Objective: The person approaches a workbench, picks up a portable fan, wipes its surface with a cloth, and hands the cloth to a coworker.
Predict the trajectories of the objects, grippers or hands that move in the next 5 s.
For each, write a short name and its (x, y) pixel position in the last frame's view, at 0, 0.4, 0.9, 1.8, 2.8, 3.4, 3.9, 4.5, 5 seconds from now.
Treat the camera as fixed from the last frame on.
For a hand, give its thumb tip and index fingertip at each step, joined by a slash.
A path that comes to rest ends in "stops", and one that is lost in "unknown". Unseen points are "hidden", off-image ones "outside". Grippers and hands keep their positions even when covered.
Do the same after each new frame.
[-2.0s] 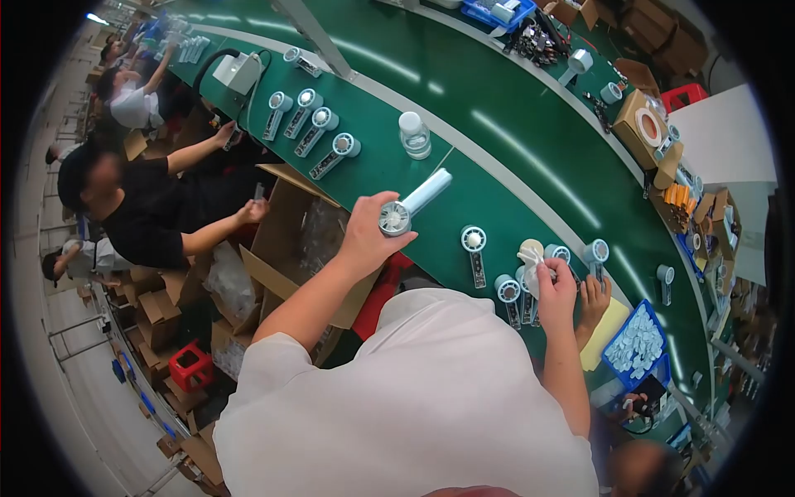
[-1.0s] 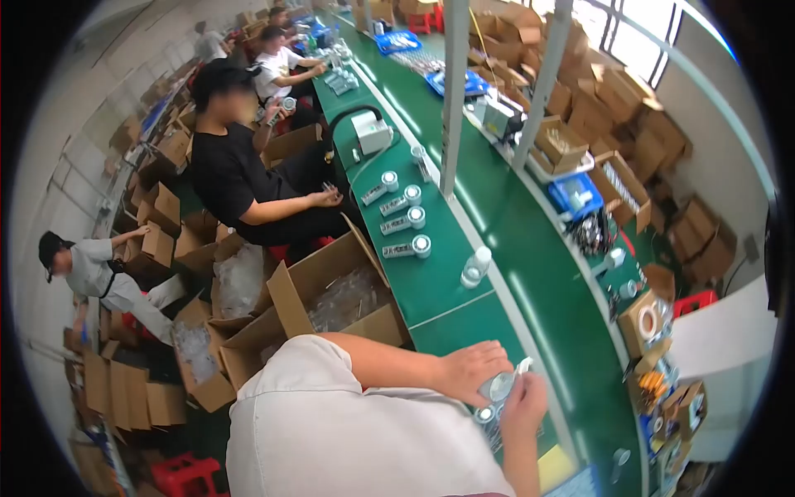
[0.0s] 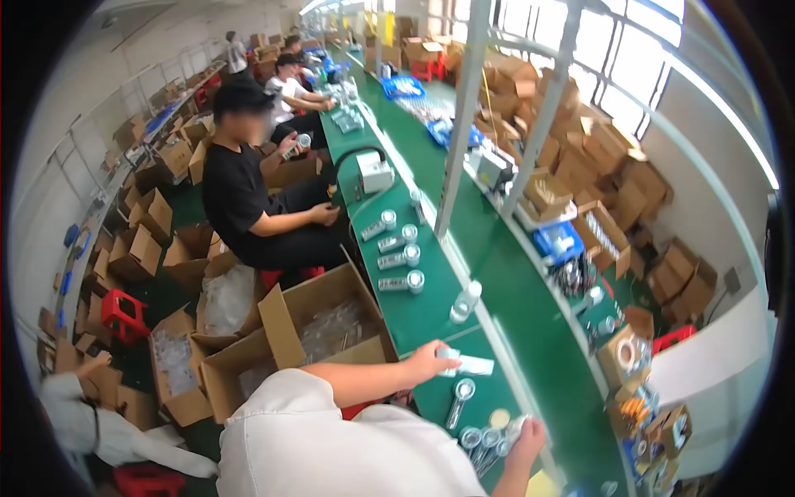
light blue portable fan: (462, 363) (455, 374) (488, 389) hidden (452, 359) (452, 351) (446, 359) stops
white wiping cloth: (515, 427) (492, 432) (509, 451) (482, 421) (485, 384) stops
left hand: (455, 366)/(448, 353) (453, 374)/(455, 370) (485, 396)/(487, 377) (465, 429)/(484, 428) (462, 339)/(453, 350) (475, 341)/(460, 341) (470, 341)/(454, 341) (436, 322)/(426, 330) (435, 319)/(429, 325)
right hand: (532, 416)/(529, 413) (515, 438)/(513, 434) (527, 458)/(526, 456) (489, 424)/(492, 423) (508, 413)/(512, 410) (479, 445)/(480, 445) (469, 441)/(467, 441) (470, 397)/(466, 400) (466, 339)/(454, 328)

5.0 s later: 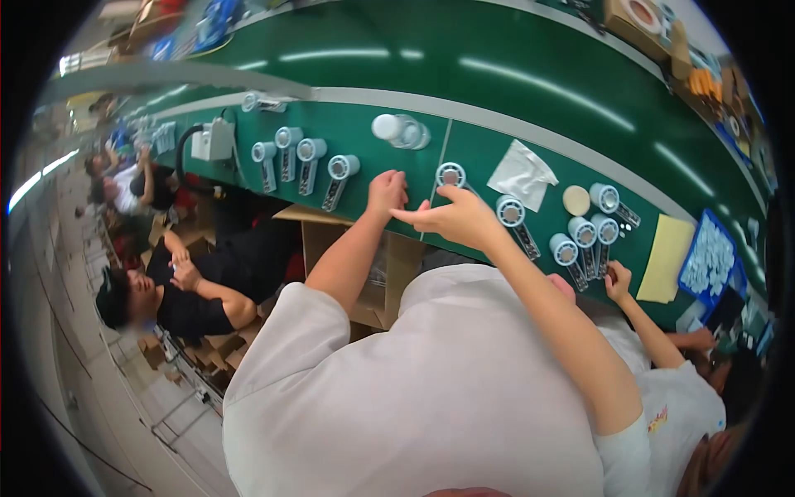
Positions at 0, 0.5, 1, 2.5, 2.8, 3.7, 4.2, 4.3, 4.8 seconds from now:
light blue portable fan: (339, 179) (339, 179) (339, 179) (339, 179) (339, 179) (581, 261) (674, 285) stops
left hand: (400, 175)/(404, 188) (357, 185)/(349, 177) (349, 192)/(346, 166) (383, 215)/(370, 217) (331, 179)/(321, 150) (599, 260)/(591, 221) (615, 271)/(605, 245) (591, 261)/(581, 249) (390, 235)/(380, 240)
right hand: (445, 191)/(417, 201) (508, 261)/(508, 265) (512, 283)/(512, 289) (529, 309)/(525, 312) (532, 298)/(529, 302) (555, 317)/(535, 311) (536, 295)/(536, 293) (531, 296)/(528, 298) (528, 299)/(525, 302)

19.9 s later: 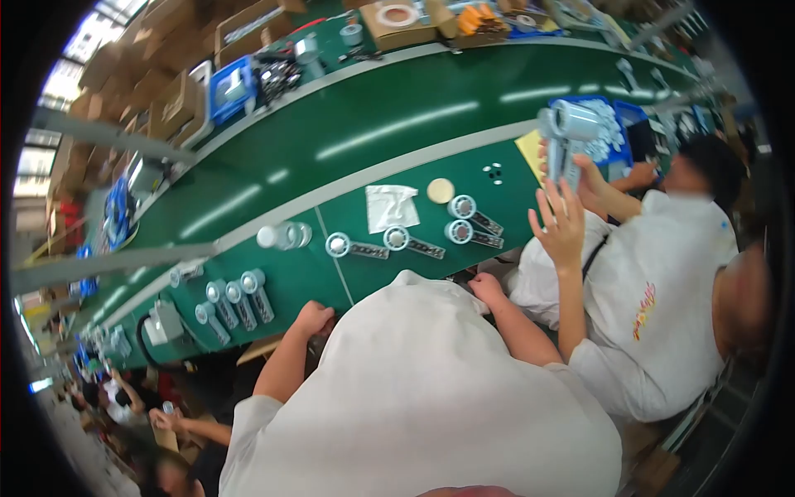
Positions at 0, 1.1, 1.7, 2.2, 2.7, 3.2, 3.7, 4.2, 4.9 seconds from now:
right hand: (468, 285)/(472, 287) (469, 288)/(472, 292) (469, 286)/(471, 290) (466, 287)/(469, 290) (468, 286)/(470, 289) (524, 201)/(516, 193) (461, 268)/(461, 264) (468, 296)/(469, 298) (466, 291)/(468, 294)

